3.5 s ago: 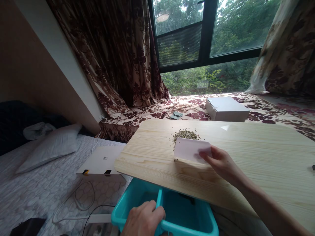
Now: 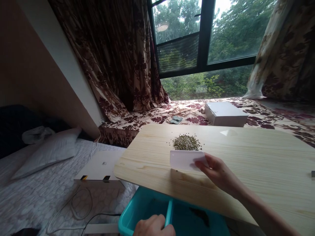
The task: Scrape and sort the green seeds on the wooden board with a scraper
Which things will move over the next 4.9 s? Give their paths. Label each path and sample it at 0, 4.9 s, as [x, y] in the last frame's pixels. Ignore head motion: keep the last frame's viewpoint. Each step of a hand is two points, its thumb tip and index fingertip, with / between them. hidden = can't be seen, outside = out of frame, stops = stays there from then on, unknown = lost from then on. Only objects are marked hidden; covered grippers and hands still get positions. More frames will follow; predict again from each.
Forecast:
white plastic scraper: [188, 161] [206, 154]
right hand: [196, 161]/[196, 164] [214, 156]/[211, 156]

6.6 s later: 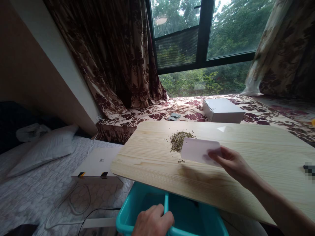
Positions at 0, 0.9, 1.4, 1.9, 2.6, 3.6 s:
white plastic scraper: [200, 151] [199, 155] [198, 166] [196, 154] [195, 169] [200, 156]
left hand: [167, 228]/[167, 225] outside/[166, 226] outside/[166, 224] outside/[162, 225] stops
right hand: [206, 152]/[205, 153] [206, 155]/[205, 157] [207, 165]/[204, 166] [202, 155]/[204, 159] [204, 168]/[202, 171] [207, 157]/[206, 158]

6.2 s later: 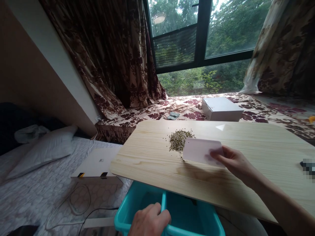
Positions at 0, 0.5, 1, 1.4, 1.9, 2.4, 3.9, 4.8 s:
left hand: [166, 231]/[165, 223] outside/[165, 223] [171, 230]/[166, 222] [166, 235]/[166, 222] outside/[166, 222] outside/[165, 222] [163, 222]/[164, 221] outside/[166, 222]

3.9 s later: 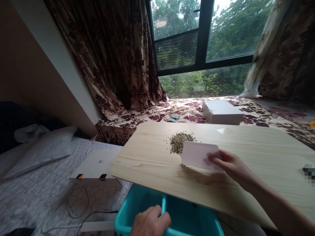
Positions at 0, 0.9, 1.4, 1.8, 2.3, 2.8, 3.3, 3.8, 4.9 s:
left hand: [163, 228]/[164, 227] outside/[166, 227] outside/[166, 226] outside/[166, 227] outside/[165, 229] outside/[165, 231] outside/[165, 230] outside/[164, 231] outside/[165, 230]

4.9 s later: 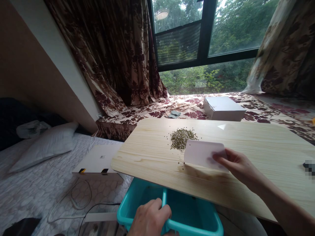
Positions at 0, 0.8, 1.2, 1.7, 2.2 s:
white plastic scraper: [205, 155] [204, 157] [202, 155] [198, 157] [190, 168]
teal two-compartment bin: [168, 208] [168, 208] [167, 209] [167, 209] [156, 209]
left hand: outside/[165, 221] [169, 235]/[164, 221] [168, 235]/[164, 221] outside/[164, 221] [154, 232]/[153, 225]
right hand: [211, 154]/[210, 156] [211, 158]/[209, 159] [208, 155]/[207, 157] [204, 156]/[202, 156] [199, 169]/[196, 170]

